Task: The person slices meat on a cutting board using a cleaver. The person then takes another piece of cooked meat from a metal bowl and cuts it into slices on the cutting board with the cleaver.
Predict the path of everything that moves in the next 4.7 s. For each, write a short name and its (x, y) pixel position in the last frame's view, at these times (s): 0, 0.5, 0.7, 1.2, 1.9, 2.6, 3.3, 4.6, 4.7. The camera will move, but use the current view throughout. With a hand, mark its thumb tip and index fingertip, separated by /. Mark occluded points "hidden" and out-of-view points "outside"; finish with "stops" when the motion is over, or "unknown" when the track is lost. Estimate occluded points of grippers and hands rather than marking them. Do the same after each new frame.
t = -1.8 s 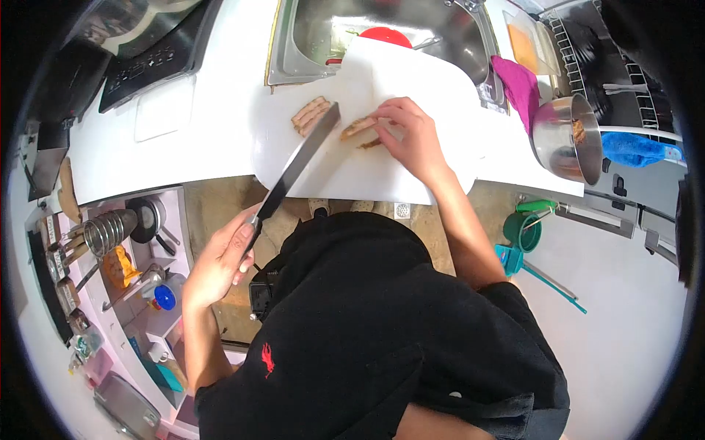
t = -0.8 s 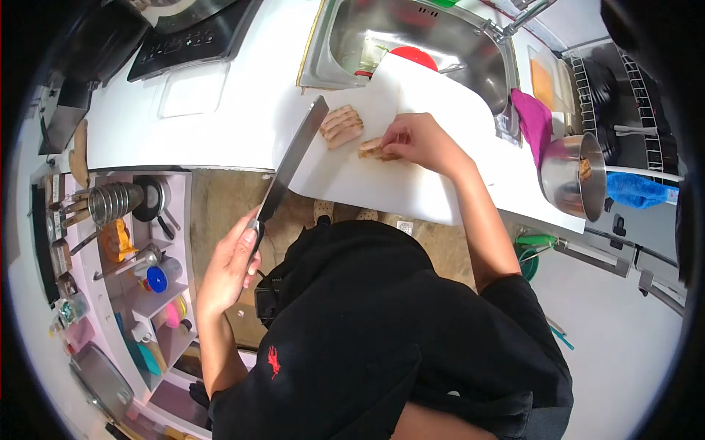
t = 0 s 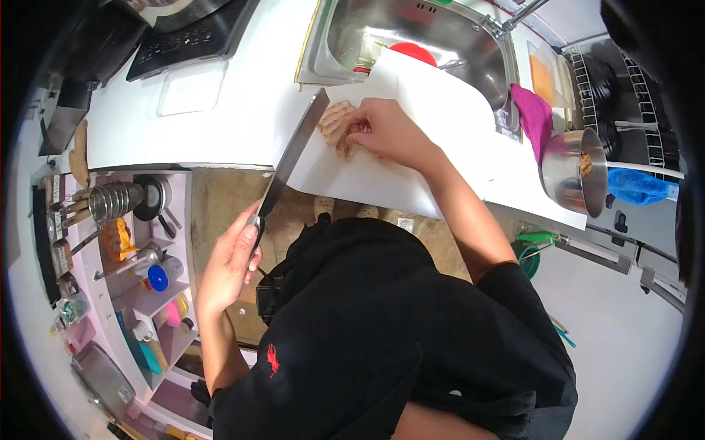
steel cleaver: (295, 146) (307, 140) (324, 137) (396, 144) (463, 142) (454, 134) (443, 123) (458, 124) (458, 124)
left hand: (253, 223)/(261, 203) (261, 209)/(270, 192) (266, 202)/(279, 182) (349, 172)/(355, 167) (466, 188)/(449, 172) (458, 187)/(442, 166) (436, 177)/(438, 147) (585, 209)/(594, 186) (600, 201)/(605, 174)
right hand: (351, 139)/(352, 127) (404, 160)/(403, 151) (414, 163)/(418, 156) outside (577, 182)/(590, 158) (579, 178)/(593, 162) (608, 189)/(613, 191) (588, 220)/(604, 214) (589, 220)/(605, 215)

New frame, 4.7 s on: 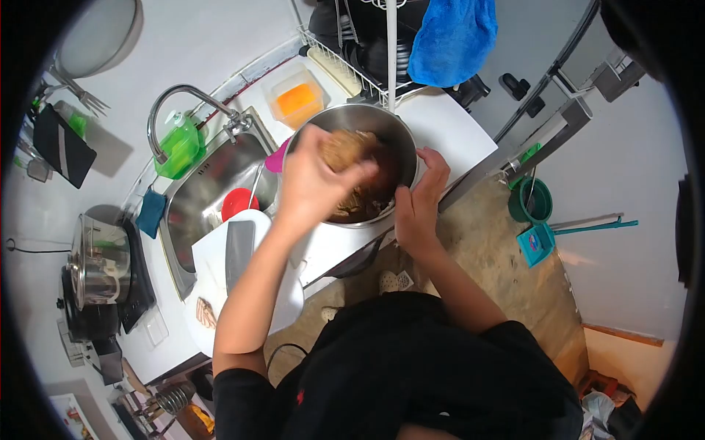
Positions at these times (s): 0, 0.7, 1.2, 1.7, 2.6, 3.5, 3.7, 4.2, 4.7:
steel cleaver: (239, 256) (239, 256) (239, 256) (239, 256) (239, 256) (239, 256) (239, 256) (239, 267) (202, 288)
long dark chunk of cooked meat: (350, 154) (340, 157) (367, 130) (332, 146) (363, 132) (369, 108) (244, 181) (232, 286) (233, 301)
left hand: (364, 167)/(331, 140) (353, 181)/(302, 150) (328, 184)/(324, 170) (302, 167)/(294, 134) (303, 143)/(308, 130) (225, 256)/(218, 256) (199, 211)/(191, 207) (250, 323)/(234, 301) (209, 341)/(198, 319)
right hand: (403, 187)/(418, 150) (379, 122)/(353, 128) (373, 121)/(392, 79) (350, 171)/(367, 88) (367, 160)/(390, 73) (378, 102)/(421, 58) (253, 181)/(306, 89) (235, 280)/(244, 240) (219, 288)/(233, 271)

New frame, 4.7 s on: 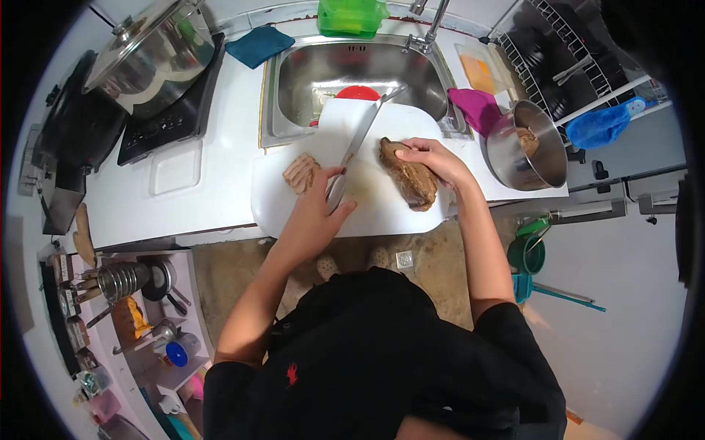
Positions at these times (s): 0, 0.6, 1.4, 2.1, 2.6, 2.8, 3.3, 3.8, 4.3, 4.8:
steel cleaver: (357, 140) (366, 152) (351, 162) (352, 166) (357, 166) (357, 167) (342, 173) (346, 170) (374, 184) (351, 168)
long dark chunk of cooked meat: (409, 174) (418, 174) (385, 171) (402, 170) (411, 175) (412, 178) (415, 175) (411, 174) (412, 180) (409, 154)
left hand: (352, 204)/(341, 170) (355, 219)/(346, 186) (347, 219)/(338, 193) (357, 223)/(339, 196) (357, 223)/(348, 195) (363, 222)/(354, 197) (355, 229)/(345, 220) (355, 219)/(348, 221) (382, 240)/(366, 222) (359, 225)/(352, 232)
right hand: (399, 152)/(397, 148) (461, 172)/(446, 144) (391, 188)/(384, 153) (407, 184)/(403, 146) (419, 194)/(425, 164) (419, 198)/(428, 168) (421, 196)/(431, 167) (417, 197)/(430, 170) (407, 196)/(423, 170) (419, 160)/(426, 143)

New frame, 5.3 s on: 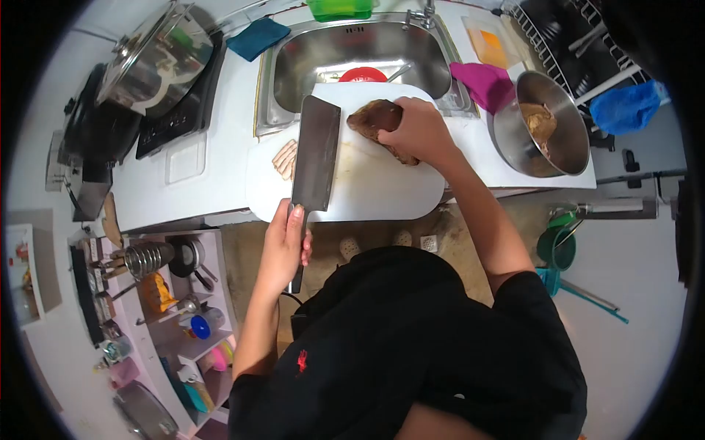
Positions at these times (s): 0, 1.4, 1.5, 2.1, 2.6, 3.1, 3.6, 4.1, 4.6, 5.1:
steel cleaver: (315, 157) (328, 140) (330, 133) (336, 128) (332, 127) (344, 127) (344, 136) (344, 134) (353, 122) (340, 145)
long dark chunk of cooked meat: (382, 128) (384, 136) (384, 135) (387, 135) (384, 140) (384, 147) (387, 145) stops
left hand: (300, 207)/(307, 216) (309, 166)/(320, 191) (311, 157)/(322, 186) (313, 152)/(314, 189) (308, 152)/(312, 182) (327, 156)/(328, 161) (328, 172)/(325, 169) (322, 166)/(320, 164) (337, 148)/(335, 151) (322, 180)/(319, 179)
right hand: (382, 134)/(397, 107) (382, 133)/(388, 110) (382, 134)/(388, 111) (383, 134)/(388, 109) (386, 146)/(377, 117) (387, 151)/(386, 132) (388, 151)/(391, 129) (386, 152)/(392, 128) (386, 150)/(392, 127) (386, 143)/(396, 124)

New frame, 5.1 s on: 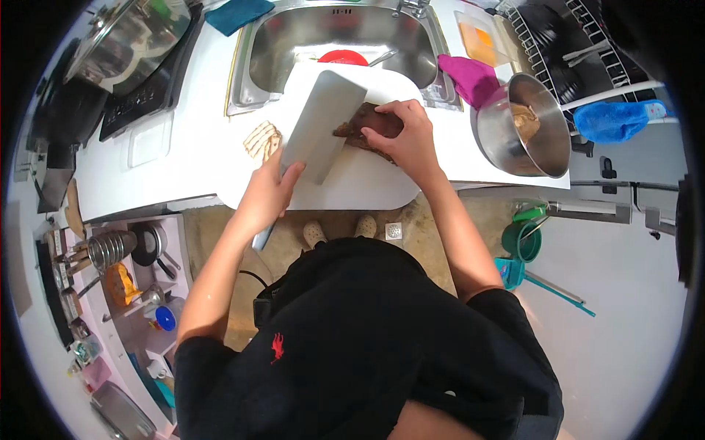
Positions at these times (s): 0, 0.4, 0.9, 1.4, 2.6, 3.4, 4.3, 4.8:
steel cleaver: (322, 129) (270, 142) (281, 148) (294, 136) (287, 137) (280, 147) (297, 147) (306, 139)
long dark chunk of cooked meat: (372, 130) (370, 144) (381, 135) (387, 124) (378, 128) (374, 127) (378, 136) (381, 133)
left hand: (300, 166)/(295, 165) (260, 181)/(261, 181) (269, 191)/(269, 187) (273, 186)/(269, 174) (275, 187)/(273, 179) (274, 199)/(271, 186) (276, 205)/(272, 186) (280, 201)/(275, 181)
right hand: (370, 130)/(382, 111) (386, 146)/(403, 118) (407, 140)/(399, 128) (436, 120)/(424, 118) (371, 127)/(403, 91) (364, 124)/(392, 94) (358, 162)/(359, 145) (357, 148)/(368, 135)

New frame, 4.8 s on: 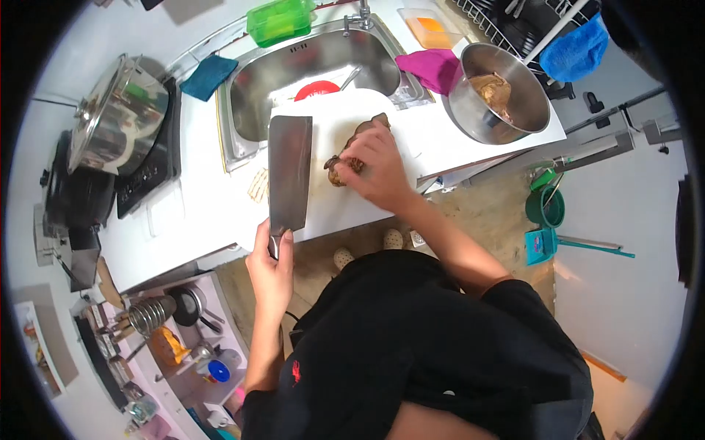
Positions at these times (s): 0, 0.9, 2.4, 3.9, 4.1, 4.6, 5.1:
steel cleaver: (289, 176) (312, 154) (321, 143) (321, 143) (321, 143) (320, 147) (308, 152)
long dark chunk of cooked meat: (356, 150) (382, 135) (335, 183) (362, 180) (362, 169) (367, 153) (370, 150)
left hand: (287, 234)/(279, 218) (314, 210)/(312, 171) (306, 162)/(346, 160) (349, 142)/(377, 164) (343, 136)/(366, 156) (321, 222)/(316, 186) (285, 216)/(285, 185)
right hand: (340, 170)/(345, 155) (394, 145)/(409, 130) (363, 197)/(348, 187) (390, 187)/(362, 149) (386, 180)/(362, 144) (384, 172)/(372, 146) (386, 166)/(381, 149)

